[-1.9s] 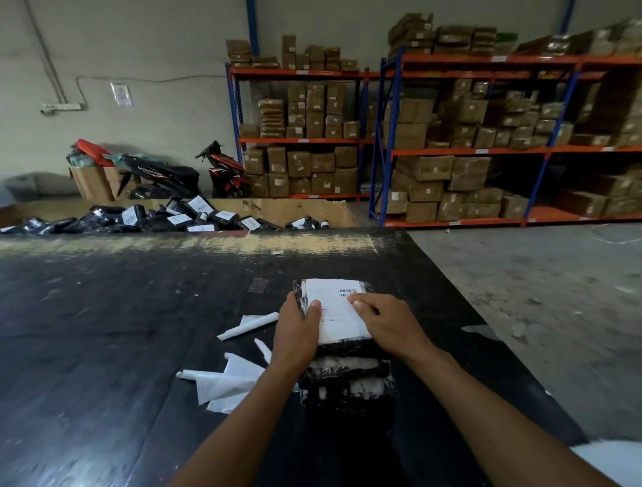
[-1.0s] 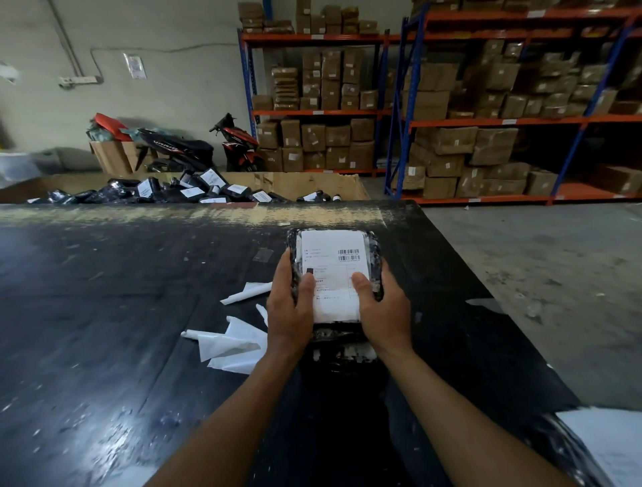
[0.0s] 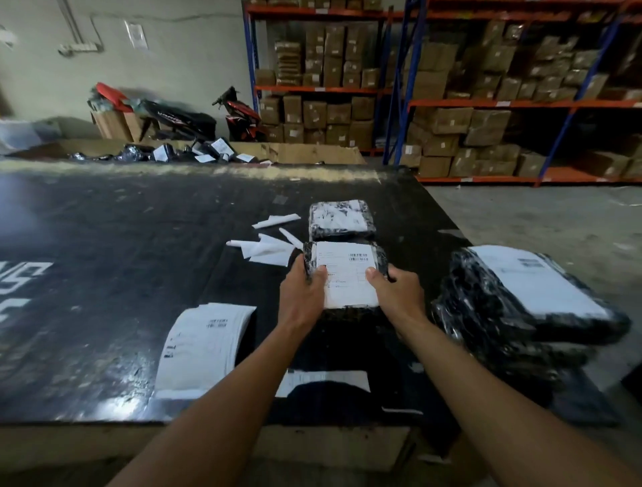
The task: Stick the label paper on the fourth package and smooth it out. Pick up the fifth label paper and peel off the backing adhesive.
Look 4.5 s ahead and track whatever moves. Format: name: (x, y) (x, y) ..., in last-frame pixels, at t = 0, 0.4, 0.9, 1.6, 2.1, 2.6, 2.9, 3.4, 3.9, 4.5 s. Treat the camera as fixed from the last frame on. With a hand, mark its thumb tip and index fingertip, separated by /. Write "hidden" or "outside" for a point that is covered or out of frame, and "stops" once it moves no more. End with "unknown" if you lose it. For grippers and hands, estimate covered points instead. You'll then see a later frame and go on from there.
black plastic-wrapped package with white label: (345, 278) (344, 332) stops
white shipping label: (205, 346) (205, 346) (205, 346) (205, 346) (210, 345) (187, 318) (223, 288) (317, 252) (332, 257) (330, 256)
left hand: (320, 266)/(321, 258) (318, 319)/(320, 308) (322, 319)/(321, 306) (191, 288)/(196, 280) (200, 338)/(205, 322) (179, 288)/(178, 265) (212, 270)/(200, 252) (292, 276)/(294, 280) (298, 278)/(302, 285) (296, 289)/(301, 288)
right hand: (365, 267)/(376, 269) (366, 318)/(375, 320) (367, 319)/(378, 319) (272, 310)/(268, 300) (224, 339)/(232, 325) (221, 301)/(228, 286) (236, 283)/(258, 283) (317, 249)/(321, 246) (328, 251)/(333, 250) (326, 252)/(333, 250)

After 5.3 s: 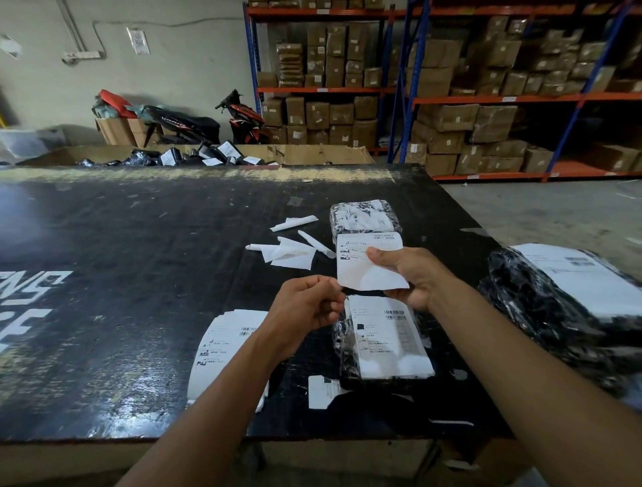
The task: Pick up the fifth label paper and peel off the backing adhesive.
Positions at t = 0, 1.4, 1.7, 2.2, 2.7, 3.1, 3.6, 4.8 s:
white shipping label: (370, 262) (361, 282) (359, 285) (356, 284) (352, 288) (343, 270) (351, 260) (344, 222)
left hand: (339, 289)/(343, 293) (346, 258)/(358, 259) (349, 262)/(358, 266) (354, 270)/(359, 271) (341, 275)/(346, 275) (326, 275)/(327, 277) (345, 265)/(344, 269) (235, 236)/(232, 232)
right hand: (361, 256)/(365, 255) (374, 257)/(353, 253) (353, 251)/(353, 261) (359, 250)/(360, 265) (363, 250)/(356, 262) (367, 260)/(359, 268) (374, 264)/(361, 261) (382, 215)/(368, 209)

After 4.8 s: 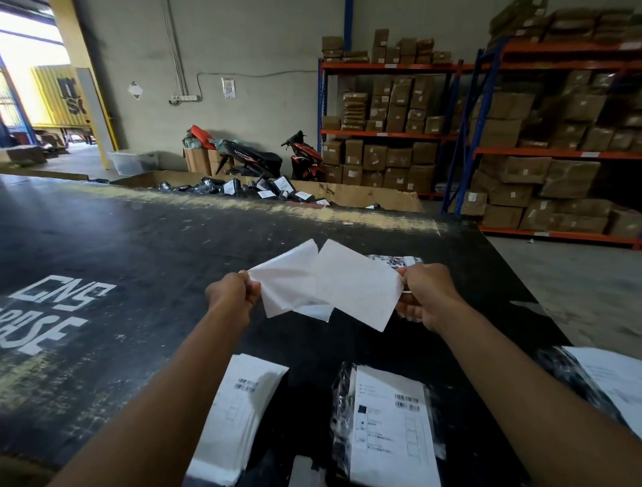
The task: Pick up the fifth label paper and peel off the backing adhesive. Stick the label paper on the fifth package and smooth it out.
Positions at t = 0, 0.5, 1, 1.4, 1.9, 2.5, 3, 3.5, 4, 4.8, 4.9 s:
white shipping label: (359, 284) (356, 249) (363, 250) (359, 249) (357, 230) (392, 247) (393, 247) (395, 263) (393, 266) stops
white backing sheet: (288, 278) (264, 266) (307, 299) (303, 282) stops
left hand: (250, 280)/(249, 276) (243, 285)/(241, 279) (286, 297)/(284, 300) (315, 255)/(313, 268) (355, 235)/(355, 234) (376, 239)/(383, 232) (371, 247)/(366, 235) (374, 262)/(354, 250) (374, 263)/(351, 245) (374, 264)/(357, 258) (375, 264)/(359, 259)
right hand: (405, 281)/(389, 272) (398, 251)/(384, 241) (390, 242)/(378, 233) (385, 231)/(372, 232) (360, 246)/(354, 241) (413, 242)/(411, 251) (413, 254)/(411, 257) (408, 264)/(419, 259) (411, 266)/(422, 261) (409, 268)/(428, 277) (408, 269)/(428, 280)

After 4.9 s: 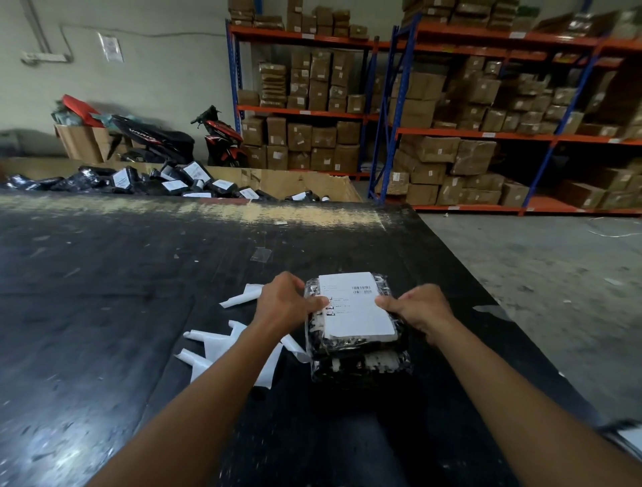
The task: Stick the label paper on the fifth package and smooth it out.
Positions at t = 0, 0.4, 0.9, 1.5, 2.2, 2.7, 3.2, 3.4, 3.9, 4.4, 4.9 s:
left hand: (329, 297)/(305, 292) (332, 314)/(340, 295) (329, 310)/(340, 294) (328, 308)/(339, 294) (332, 304)/(343, 293) (330, 311)/(340, 292) (330, 312)/(339, 293) (335, 318)/(342, 294) stops
right hand: (372, 298)/(397, 309) (380, 267)/(382, 281) (367, 285)/(355, 275) (352, 268)/(353, 277) (369, 269)/(369, 273) (372, 300)/(366, 290) (407, 305)/(401, 315) (388, 314)/(387, 288) (367, 339)/(367, 306) (383, 367)/(378, 325) (375, 314)/(372, 284)

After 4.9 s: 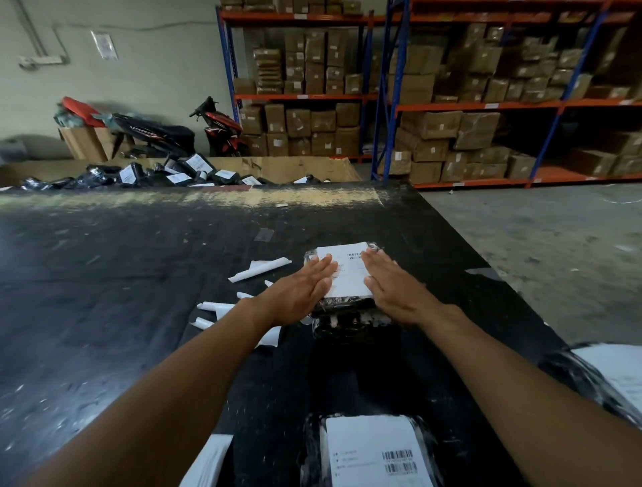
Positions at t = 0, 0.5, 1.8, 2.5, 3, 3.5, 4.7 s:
black plastic-wrapped package: (345, 275) (345, 275) (345, 275) (345, 275) (345, 275) (345, 275) (352, 252)
white shipping label: (345, 270) (345, 270) (345, 270) (345, 270) (345, 270) (345, 270) (353, 249)
left hand: (328, 281)/(334, 262) (339, 316)/(345, 281) (336, 272)/(342, 256) (292, 247)/(278, 268) (321, 244)/(323, 250) (331, 263)/(313, 249) (334, 240)/(324, 234)
right hand: (366, 276)/(364, 250) (366, 277)/(363, 256) (368, 275)/(362, 257) (368, 275)/(362, 256) (366, 276)/(360, 256) (363, 270)/(361, 256) (373, 245)/(377, 240)

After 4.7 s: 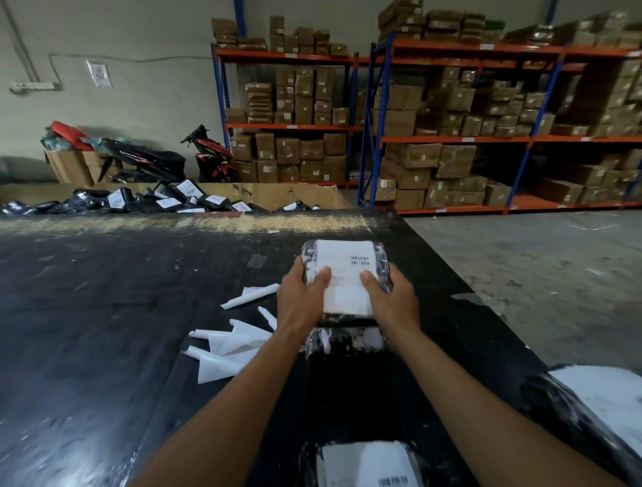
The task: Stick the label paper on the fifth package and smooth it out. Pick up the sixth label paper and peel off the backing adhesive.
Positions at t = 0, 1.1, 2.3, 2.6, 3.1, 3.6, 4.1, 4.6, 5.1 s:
black plastic-wrapped package: (345, 280) outside outside stops
white shipping label: (346, 277) outside outside stops
white shipping label: outside outside outside outside (211, 435) (326, 352) (357, 303) (356, 304) (354, 310)
left hand: (328, 268)/(318, 263) outside outside outside (107, 468)/(104, 429) (276, 372)/(267, 352) (335, 361)/(337, 377) (328, 372)/(336, 374) (333, 375)/(339, 377)
right hand: (365, 274)/(368, 268) outside/(448, 445) outside outside (176, 472)/(201, 415) (298, 373)/(304, 364) (351, 333)/(355, 322) (352, 327)/(354, 318) (350, 333)/(353, 323)

